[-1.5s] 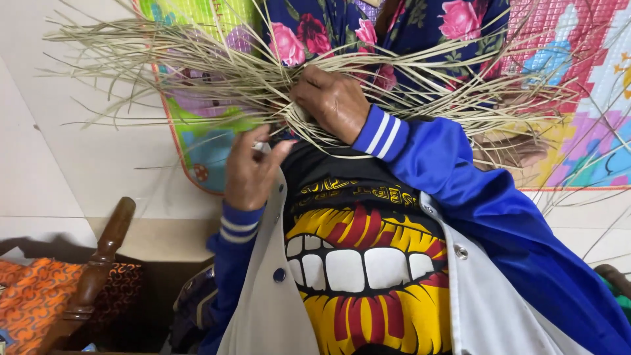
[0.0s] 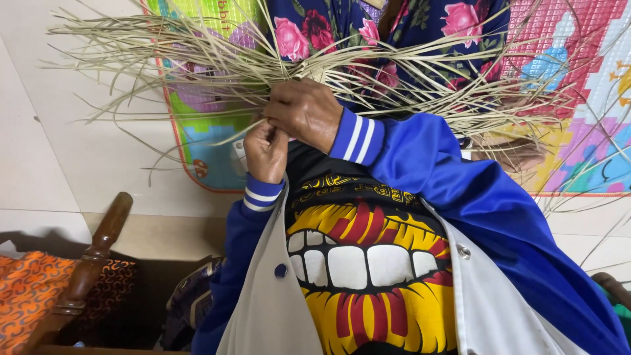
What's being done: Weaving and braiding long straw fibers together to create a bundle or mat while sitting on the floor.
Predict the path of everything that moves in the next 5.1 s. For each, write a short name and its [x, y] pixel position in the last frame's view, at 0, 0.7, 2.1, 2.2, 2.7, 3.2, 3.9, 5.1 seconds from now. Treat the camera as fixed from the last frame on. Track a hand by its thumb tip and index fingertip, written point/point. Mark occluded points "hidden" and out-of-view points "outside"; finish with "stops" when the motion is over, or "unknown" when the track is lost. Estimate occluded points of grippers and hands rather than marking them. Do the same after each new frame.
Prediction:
left hand: [280, 124]/[291, 125] [291, 118]/[290, 111] [298, 117]/[296, 112] [295, 117]/[295, 114] [298, 116]/[301, 114] [292, 119]/[290, 112] [291, 118]/[286, 113] [301, 121]/[299, 119]
right hand: [267, 117]/[268, 112] [292, 133]/[294, 130] [297, 123]/[311, 119] [299, 128]/[313, 125] [294, 112]/[305, 107] [292, 109]/[294, 102] [281, 106]/[279, 89] [314, 132]/[318, 122]

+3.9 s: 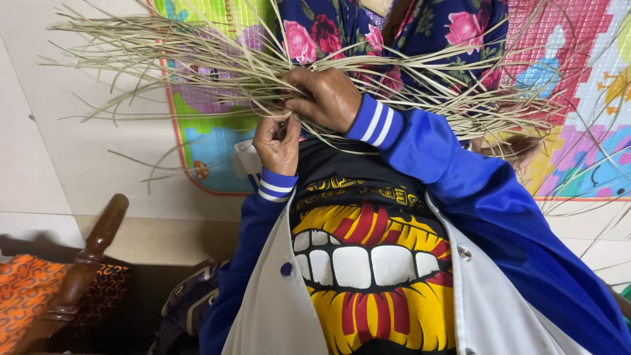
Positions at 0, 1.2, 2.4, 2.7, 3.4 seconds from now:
left hand: [295, 118]/[290, 113] [305, 121]/[303, 119] [304, 120]/[298, 112] [303, 125]/[296, 114] [306, 118]/[304, 109]
right hand: [288, 105]/[286, 89] [319, 132]/[323, 122] [303, 110]/[306, 103] [291, 121]/[279, 114] [317, 123]/[328, 115]

